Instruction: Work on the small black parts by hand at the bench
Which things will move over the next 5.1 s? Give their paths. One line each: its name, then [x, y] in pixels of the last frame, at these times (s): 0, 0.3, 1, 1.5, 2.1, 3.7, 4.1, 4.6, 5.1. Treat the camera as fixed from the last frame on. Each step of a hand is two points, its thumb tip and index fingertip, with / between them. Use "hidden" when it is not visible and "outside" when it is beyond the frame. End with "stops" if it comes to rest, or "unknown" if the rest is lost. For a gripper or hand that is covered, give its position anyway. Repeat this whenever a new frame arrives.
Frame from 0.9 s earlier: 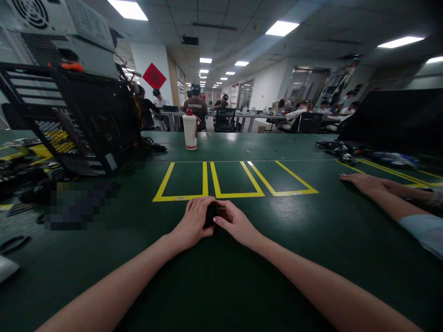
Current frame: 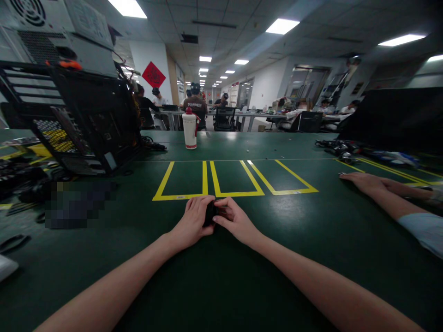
black rounded mouse-like part: [209, 212] [209, 212] [209, 212] [208, 211] [204, 206] hidden hidden hidden [88, 311]
black rounded mouse-like part: hidden hidden [224, 215] [224, 211] [236, 222] hidden outside outside outside
left hand: [211, 224]/[216, 200] [212, 224]/[218, 200] [211, 224]/[217, 200] [212, 222]/[215, 199] [213, 215]/[206, 195] unknown
right hand: [216, 219]/[215, 207] [216, 219]/[214, 203] [219, 221]/[214, 203] [223, 217]/[220, 200] [235, 231]/[233, 210] outside/[432, 219] outside outside outside

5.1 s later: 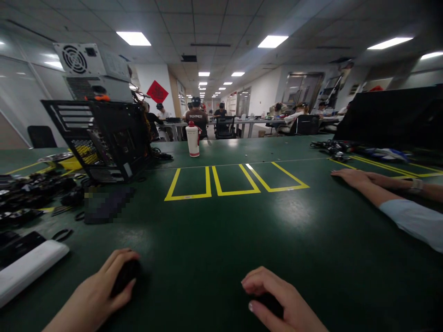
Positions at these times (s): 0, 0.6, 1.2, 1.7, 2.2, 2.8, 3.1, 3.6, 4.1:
black rounded mouse-like part: [127, 275] [210, 198] [211, 207] stops
left hand: [132, 280]/[136, 260] [215, 203]/[212, 187] [217, 216]/[218, 195] [217, 218]/[217, 194] [218, 217]/[217, 193] [218, 215]/[217, 194] [217, 214]/[216, 194] stops
right hand: [255, 305]/[245, 295] [215, 196]/[215, 193] [216, 212]/[215, 199] [215, 207]/[213, 196] stops

